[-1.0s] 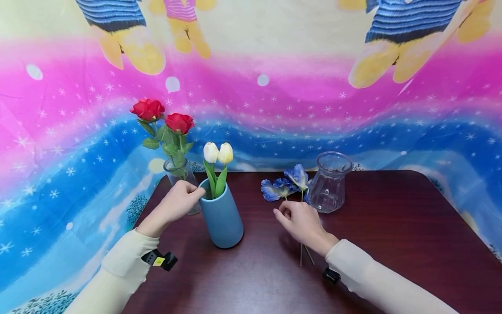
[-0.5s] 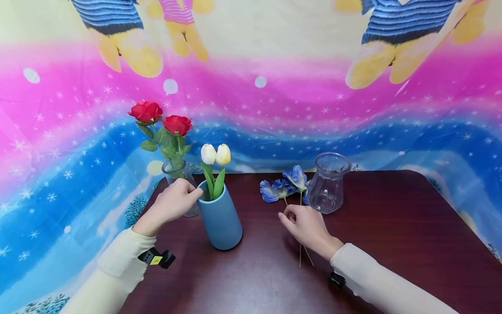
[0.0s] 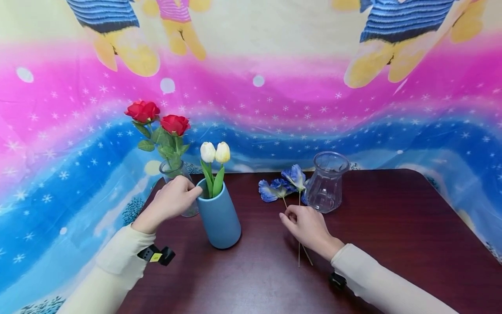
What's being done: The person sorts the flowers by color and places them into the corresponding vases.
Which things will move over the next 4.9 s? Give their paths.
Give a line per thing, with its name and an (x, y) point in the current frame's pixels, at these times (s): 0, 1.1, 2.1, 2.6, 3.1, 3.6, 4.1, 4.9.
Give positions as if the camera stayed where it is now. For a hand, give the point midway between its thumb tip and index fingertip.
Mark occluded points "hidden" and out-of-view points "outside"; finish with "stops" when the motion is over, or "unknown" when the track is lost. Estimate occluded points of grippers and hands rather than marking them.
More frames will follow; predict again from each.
blue vase with white tulips: (219, 215) (216, 188) (212, 185) stops
left hand: (193, 197) (191, 172) (192, 168) (191, 167) (191, 166) (201, 174) (218, 190) (261, 219)
right hand: (285, 219) (290, 217) (300, 219) (300, 220) (303, 218) (309, 218) (311, 217) (346, 178)

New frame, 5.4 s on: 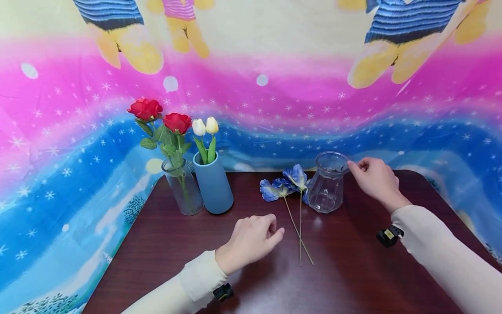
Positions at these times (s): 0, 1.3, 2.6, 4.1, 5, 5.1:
faceted clear glass vase: (327, 184) (334, 190) (351, 209) stops
blue iris flower: (299, 181) (299, 181) (299, 181) (299, 181) (305, 175) (307, 173)
left hand: (280, 234) (288, 246) (286, 243) (302, 221) (305, 217) (307, 216)
right hand: (354, 166) (365, 177) (386, 197) stops

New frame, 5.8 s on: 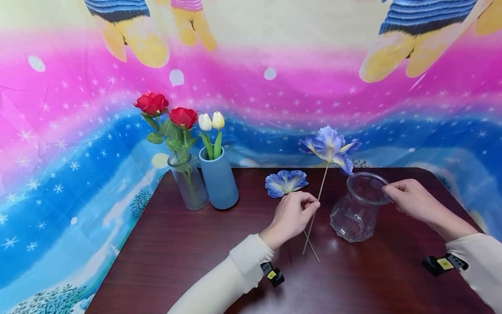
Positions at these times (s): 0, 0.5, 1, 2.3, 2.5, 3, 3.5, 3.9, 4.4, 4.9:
blue iris flower: (329, 151) (335, 125) (332, 97) (359, 91) (358, 100) (372, 118) (380, 129) (375, 149) stops
left hand: (323, 205) (330, 188) (339, 166) (366, 152) (366, 160) (371, 175) (370, 185) (370, 186) (369, 187) (346, 186)

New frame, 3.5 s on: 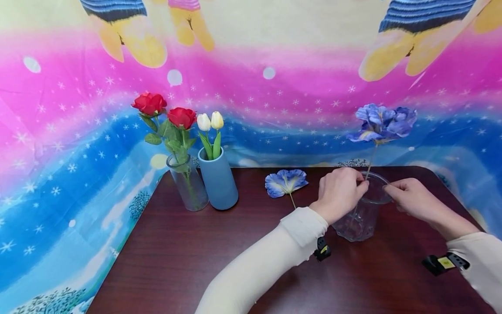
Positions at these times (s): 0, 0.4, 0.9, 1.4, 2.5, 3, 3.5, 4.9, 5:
blue iris flower: (380, 128) (375, 148) stops
blue iris flower: (285, 183) (285, 183) (285, 183) (285, 183) (285, 183) (285, 183) (286, 183) (293, 175) (295, 170)
left hand: (371, 184) (371, 186) (370, 187) (347, 186) (294, 201) (297, 207) (297, 209) (301, 205) (304, 203)

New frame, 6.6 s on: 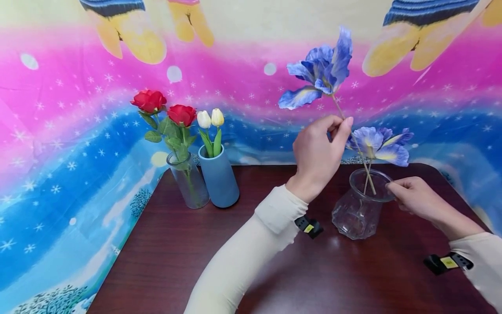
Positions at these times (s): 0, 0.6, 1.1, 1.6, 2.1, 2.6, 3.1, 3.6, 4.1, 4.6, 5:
blue iris flower: (323, 77) (343, 108) (337, 136) stops
left hand: (353, 127) (360, 149) (357, 171) (359, 172) (356, 171) (347, 183) (337, 194) (331, 204) (321, 211) (311, 219) (307, 225)

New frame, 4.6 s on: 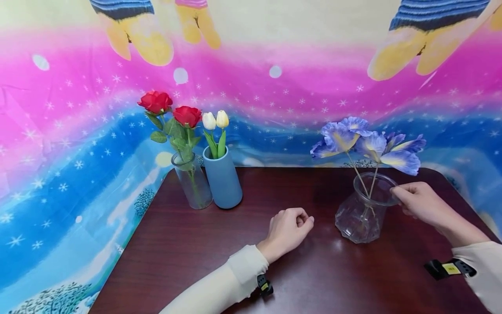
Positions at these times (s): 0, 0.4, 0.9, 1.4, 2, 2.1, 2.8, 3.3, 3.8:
faceted clear glass vase: (365, 208) (365, 209) (365, 209) (362, 205) (354, 193) (352, 191) (341, 184) stops
blue iris flower: (386, 152) (386, 152) (386, 152) (386, 152) (373, 138) (371, 136) (369, 132) stops
blue iris flower: (341, 140) (341, 140) (341, 140) (341, 140) (329, 128) (327, 126) (325, 138) stops
left hand: (314, 222) (310, 228) (306, 230) (300, 229) (294, 226) stops
right hand: (404, 197) (405, 197) (407, 198) (402, 193) (391, 181) (389, 179) (372, 171) (368, 169) (365, 169)

